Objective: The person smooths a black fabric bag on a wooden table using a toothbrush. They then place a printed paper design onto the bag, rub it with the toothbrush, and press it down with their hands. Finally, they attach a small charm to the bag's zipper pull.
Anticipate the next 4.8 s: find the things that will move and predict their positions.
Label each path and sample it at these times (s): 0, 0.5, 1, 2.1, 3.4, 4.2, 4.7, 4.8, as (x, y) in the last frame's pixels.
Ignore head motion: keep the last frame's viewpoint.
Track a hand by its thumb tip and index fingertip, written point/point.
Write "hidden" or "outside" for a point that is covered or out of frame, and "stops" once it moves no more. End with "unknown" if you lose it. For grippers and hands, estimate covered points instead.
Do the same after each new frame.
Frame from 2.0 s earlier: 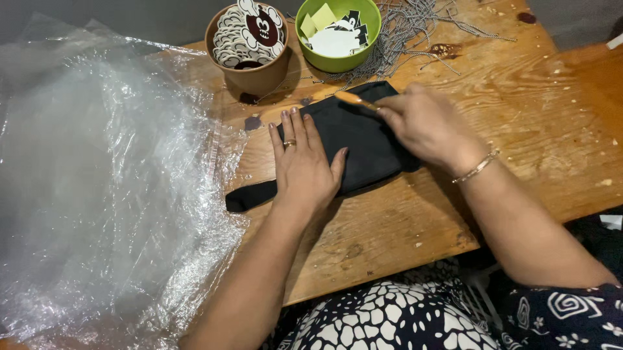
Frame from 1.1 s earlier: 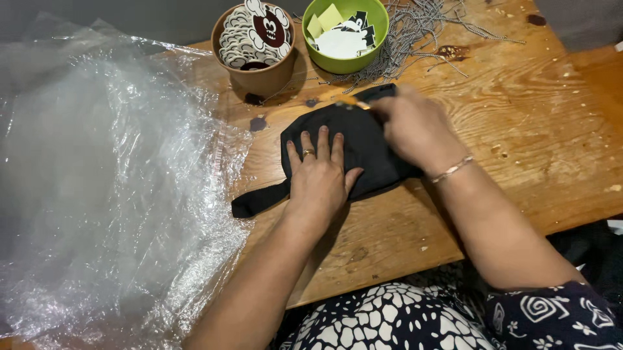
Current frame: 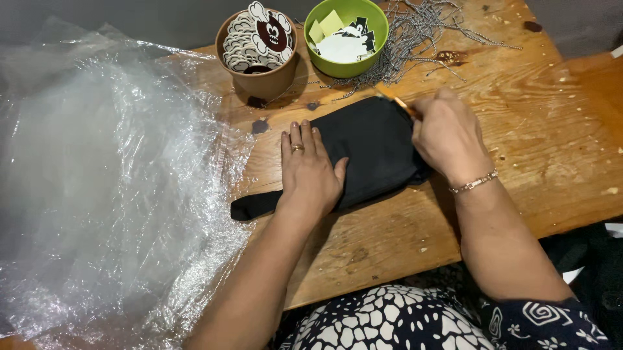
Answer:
black fabric pouch with white print: (358, 154) (345, 150) (355, 168) (359, 170) (342, 165) (344, 163) (350, 163) (345, 160)
orange toothbrush: (415, 115) (414, 117) (385, 121) (395, 121) (394, 142) (389, 132) (414, 129) (401, 127)
left hand: (348, 158)/(314, 132) (335, 159)/(294, 140) (356, 178)/(321, 166) (367, 167)/(324, 142) (359, 214)/(302, 132) (363, 192)/(296, 137) (359, 177)/(318, 136) (354, 165)/(310, 153)
right hand: (418, 120)/(409, 112) (419, 119)/(414, 113) (389, 126)/(382, 116) (396, 123)/(390, 114) (392, 148)/(396, 137) (388, 132)/(393, 128) (411, 133)/(413, 126) (404, 133)/(409, 127)

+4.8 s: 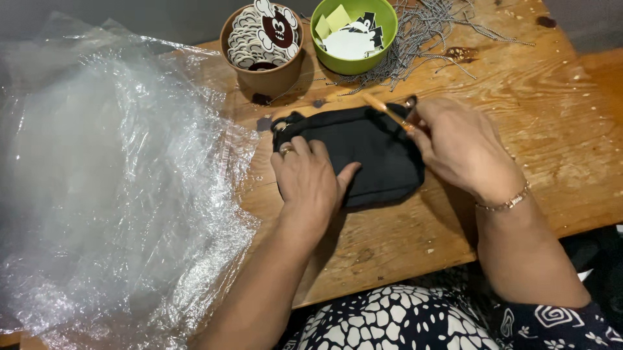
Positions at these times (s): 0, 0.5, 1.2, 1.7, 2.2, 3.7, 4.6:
orange toothbrush: (409, 126) (404, 132) (355, 149) (369, 141) (366, 141) (387, 147) (417, 141)
left hand: (360, 164)/(315, 152) (342, 157)/(311, 129) (349, 161)/(307, 128) (353, 163)/(312, 133) (353, 166)/(315, 137) (360, 168)/(325, 128) (374, 181)/(332, 125)
right hand: (411, 133)/(416, 126) (408, 131)/(410, 129) (356, 151)/(356, 149) (371, 140)/(370, 139) (369, 143)/(368, 142) (387, 151)/(390, 146) (425, 145)/(419, 140)

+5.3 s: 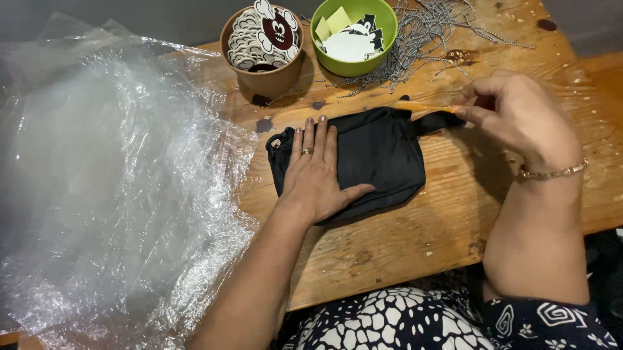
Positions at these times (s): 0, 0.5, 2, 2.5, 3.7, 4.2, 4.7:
black fabric pouch with white print: (349, 165) (348, 164) (367, 181) (366, 184) (372, 176) (360, 172) (358, 169)
orange toothbrush: (446, 109) (419, 129) (391, 103) (380, 98) stops
left hand: (374, 186)/(332, 126) (378, 186)/(333, 123) (397, 217)/(356, 137) (365, 166)/(351, 136) (346, 159)/(323, 122) (353, 156)/(340, 126) (363, 168)/(339, 130)
right hand: (458, 111)/(460, 107) (424, 134)/(424, 133) (385, 112)/(385, 103) (374, 105)/(367, 80) (351, 188)/(371, 129) (363, 134)/(378, 136) (349, 138)/(351, 114)

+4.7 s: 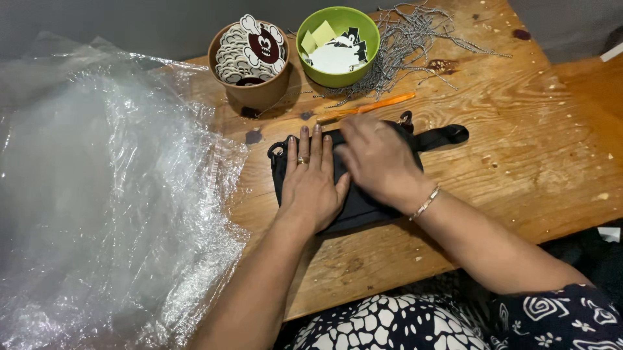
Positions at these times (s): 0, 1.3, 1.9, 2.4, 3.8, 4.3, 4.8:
black fabric pouch with white print: (347, 177) (346, 178) (345, 186) (344, 190) (347, 183) (343, 193) (347, 186)
left hand: (352, 176)/(327, 140) (355, 176)/(313, 141) (308, 153)/(298, 149) (293, 151)/(291, 156) (308, 157)/(296, 151) (316, 152)/(298, 168) (315, 147)/(301, 141)
right hand: (337, 147)/(338, 124) (350, 152)/(343, 132) (345, 144)/(349, 138) (345, 142)/(348, 139) (348, 137)/(348, 121) (335, 146)/(345, 141) (338, 139)/(349, 137)

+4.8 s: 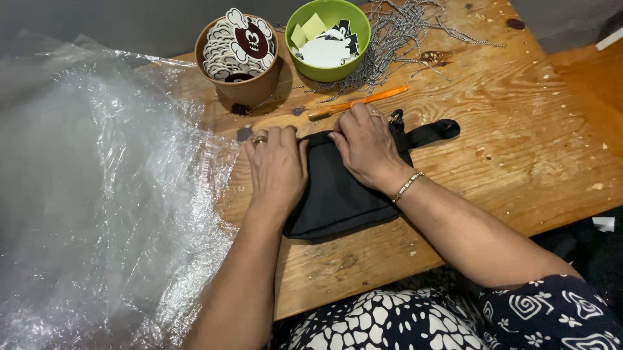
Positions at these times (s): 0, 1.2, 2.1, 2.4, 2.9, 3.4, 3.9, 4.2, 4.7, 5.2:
black fabric pouch with white print: (341, 182) (337, 186) (335, 179) (337, 177) (338, 176) (338, 175) (349, 173) (340, 146) (348, 164) (352, 162)
left hand: (307, 143)/(293, 137) (314, 154)/(306, 146) (319, 160)/(305, 133) (323, 160)/(305, 131) (323, 161)/(306, 130) (325, 161)/(306, 130) (320, 153)/(275, 95) (301, 166)/(290, 152) (317, 153)/(309, 147) (327, 169)/(312, 138)
right hand: (330, 135)/(341, 132) (326, 151)/(329, 128) (329, 191)/(333, 141) (322, 208)/(343, 141) (330, 188)/(343, 132) (351, 152)/(346, 122) (367, 132)/(363, 119) (392, 140)/(389, 132) (349, 203)/(348, 175) (360, 174)/(374, 132)

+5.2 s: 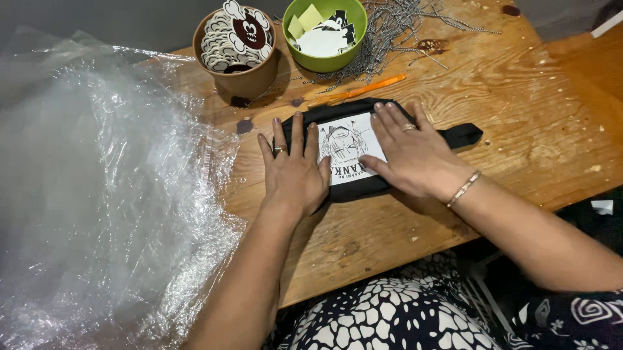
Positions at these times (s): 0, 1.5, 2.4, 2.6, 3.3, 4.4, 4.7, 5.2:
black fabric pouch with white print: (352, 151) (358, 163) (357, 163) (358, 161) (359, 156) stops
orange toothbrush: (357, 90) (357, 90) (380, 119) (373, 145) (414, 116) (408, 116) (390, 116) (371, 131)
left hand: (328, 158)/(312, 128) (315, 142)/(300, 134) (310, 135)/(298, 140) stops
right hand: (360, 162)/(373, 121) (321, 124)/(324, 117) (354, 118)/(362, 118) (350, 140)/(354, 142) (388, 113)/(393, 117) (378, 116)/(379, 112) (363, 119)/(361, 117) (346, 136)/(344, 134)

